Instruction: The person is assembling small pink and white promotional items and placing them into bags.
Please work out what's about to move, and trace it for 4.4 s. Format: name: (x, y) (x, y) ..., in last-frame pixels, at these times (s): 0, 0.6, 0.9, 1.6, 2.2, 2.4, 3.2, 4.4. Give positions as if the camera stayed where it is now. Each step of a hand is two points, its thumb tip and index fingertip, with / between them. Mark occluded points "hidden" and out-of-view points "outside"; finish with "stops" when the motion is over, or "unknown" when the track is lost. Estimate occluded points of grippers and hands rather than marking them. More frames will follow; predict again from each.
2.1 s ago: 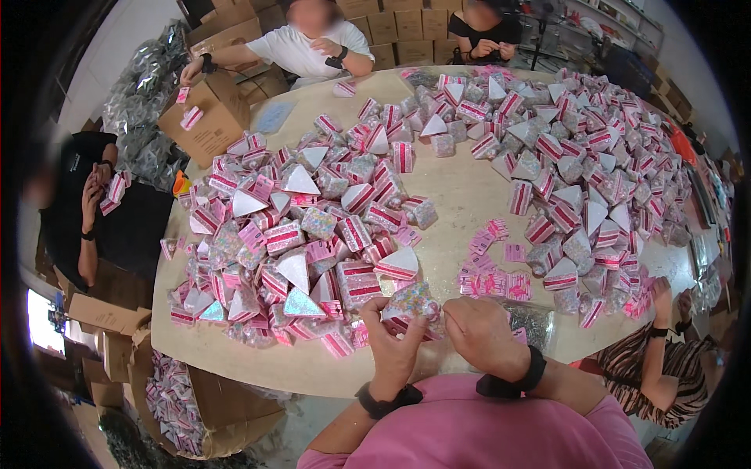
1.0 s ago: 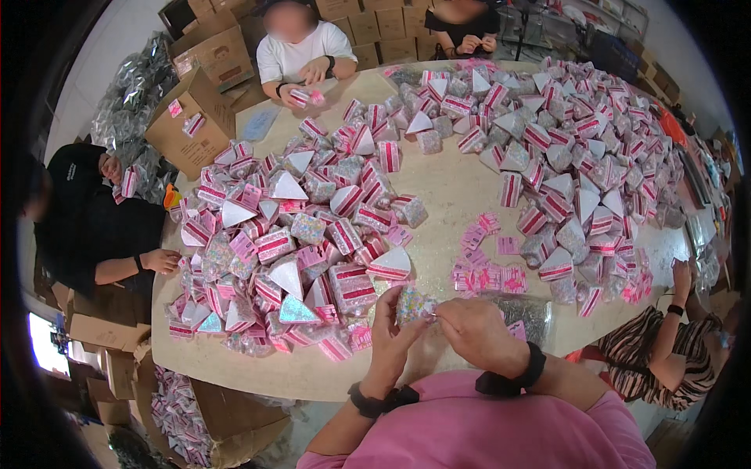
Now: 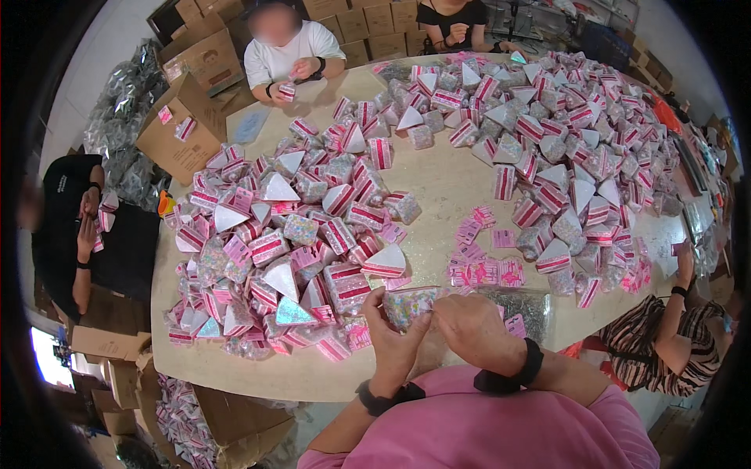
pink paper tag: (514, 326) (514, 329) (516, 329) (517, 325) (518, 324) (520, 323) (524, 322) (477, 335)
left hand: (429, 315)/(387, 288) (428, 319)/(388, 295) (426, 321)/(389, 296) (433, 318)/(399, 292) stops

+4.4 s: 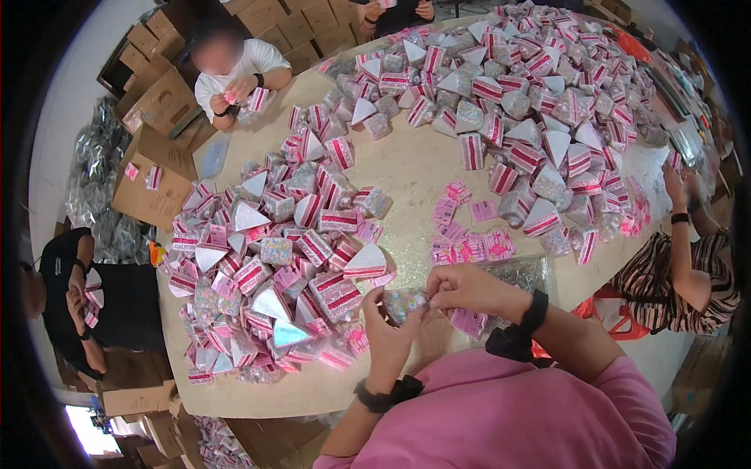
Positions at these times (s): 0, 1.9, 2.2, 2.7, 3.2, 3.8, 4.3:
pink paper tag: (468, 321) (461, 310) (447, 311) (452, 308) (455, 291) stops
left hand: (414, 308)/(382, 289) (455, 302)/(457, 310) (436, 304)/(442, 311) (442, 300)/(448, 305) (442, 283)/(452, 278) stops
right hand: (432, 300)/(434, 298) (500, 300)/(496, 290) (507, 291)/(506, 287) (517, 293)/(510, 289) (490, 295)/(490, 292) (484, 299)/(485, 295) (491, 292)/(489, 289)

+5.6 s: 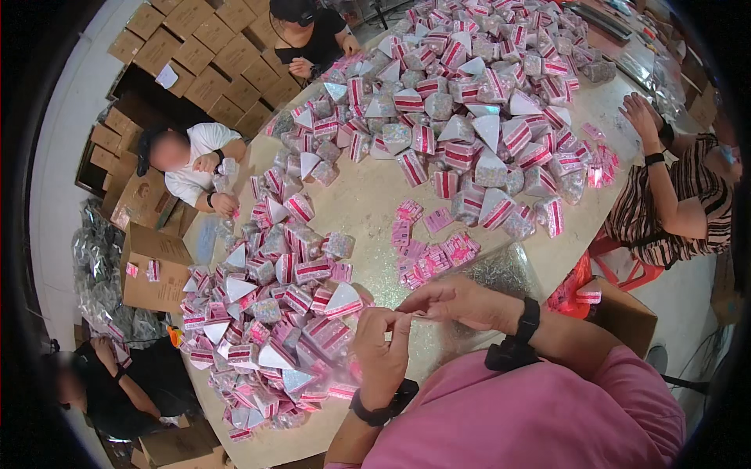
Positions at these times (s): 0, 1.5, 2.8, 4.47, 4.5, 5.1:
left hand: (408, 317)/(399, 323) (410, 321)/(414, 332) (419, 238)/(405, 227) (422, 320)/(400, 294) (423, 321)/(398, 295) (440, 330)/(403, 282)
right hand: (423, 310)/(412, 310) (420, 330)/(420, 321) (493, 298)/(490, 295) (448, 283)/(444, 287) (447, 282)/(443, 286) (443, 286)/(432, 290)

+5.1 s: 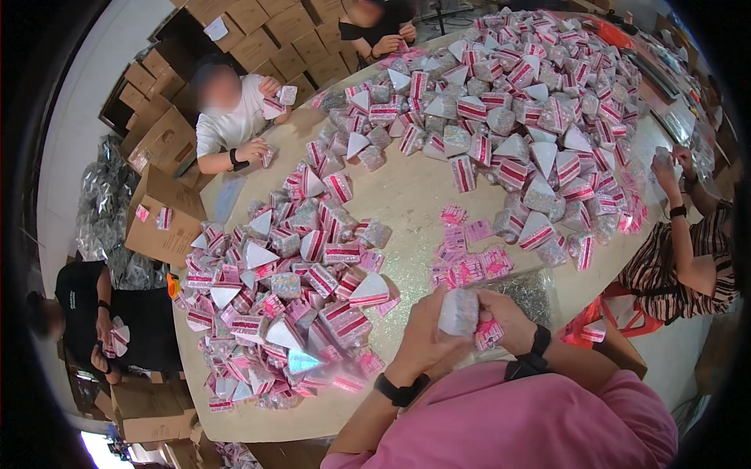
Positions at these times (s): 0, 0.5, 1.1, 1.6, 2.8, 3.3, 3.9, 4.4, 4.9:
glittery pink and white cake-slice toy: (458, 313) (414, 308) (415, 299) (410, 299) (409, 297) (409, 296) (417, 303) (234, 289) (238, 273)
pink paper tag: (488, 335) hidden hidden hidden hidden hidden (449, 285) hidden hidden
left hand: (471, 338)/(443, 284) (374, 307)/(425, 292) (418, 316)/(415, 290) (426, 317)/(401, 289) (433, 315)/(398, 292) (434, 314)/(397, 292) (439, 314)/(413, 299) (268, 318)/(266, 306) (448, 311)/(422, 292)
right hand: (477, 295)/(465, 298) (452, 309)/(442, 308) (453, 315)/(442, 304) (447, 318)/(444, 311) (451, 306)/(445, 304) (450, 304)/(448, 305) (442, 305)/(441, 277) (504, 308)/(502, 306) (513, 321)/(511, 314)

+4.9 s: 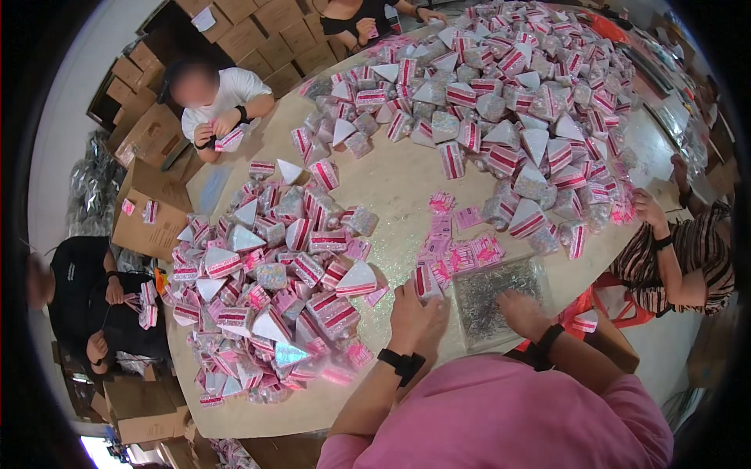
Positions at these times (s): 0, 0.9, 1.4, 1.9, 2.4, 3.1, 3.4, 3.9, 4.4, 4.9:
glittery pink and white cake-slice toy: (426, 283) (417, 296) (425, 301) (422, 306) (403, 290) (402, 295) (403, 302) (406, 304) (408, 304) (418, 298)
left hand: (438, 300)/(412, 281) (404, 310)/(402, 291) (394, 314)/(406, 296) (390, 309)/(406, 298) (378, 295)/(405, 283) (383, 296)/(404, 290) (387, 299)/(404, 292) (392, 300)/(413, 294) (394, 300)/(417, 296) (407, 298)/(405, 295)
right hand: (505, 311)/(503, 303) (500, 291)/(505, 288) (510, 285)/(510, 290) (504, 291)/(505, 288) (498, 292)/(500, 288) (479, 283)/(482, 282) (484, 271)/(486, 269) (447, 259)/(448, 257) (459, 238)/(460, 238) (470, 232)/(474, 233)

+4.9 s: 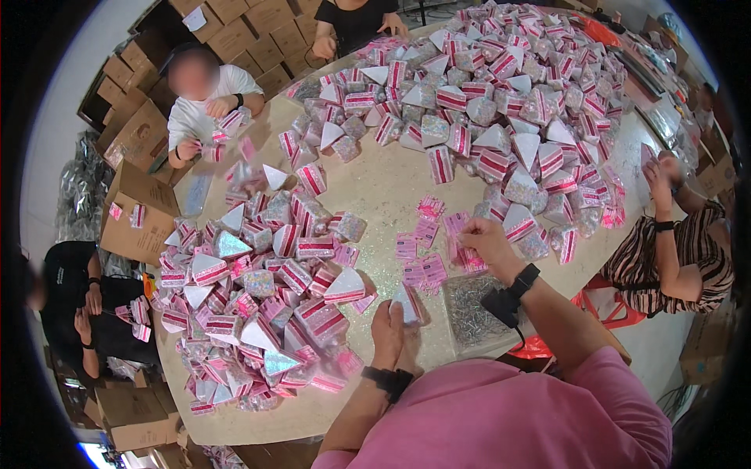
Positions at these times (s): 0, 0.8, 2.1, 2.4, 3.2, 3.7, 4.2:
left hand: (396, 304)/(394, 301) (407, 309)/(392, 294) (401, 307)/(391, 294) (409, 308)/(396, 289) (433, 373)/(434, 331) (430, 366)/(426, 364) (437, 349)/(435, 356)
right hand: (460, 238)/(464, 239) (439, 231)/(437, 227) (431, 241)/(435, 244) (422, 277)/(427, 281) (434, 353)/(438, 358) (441, 350)/(434, 343) (448, 357)/(434, 337)

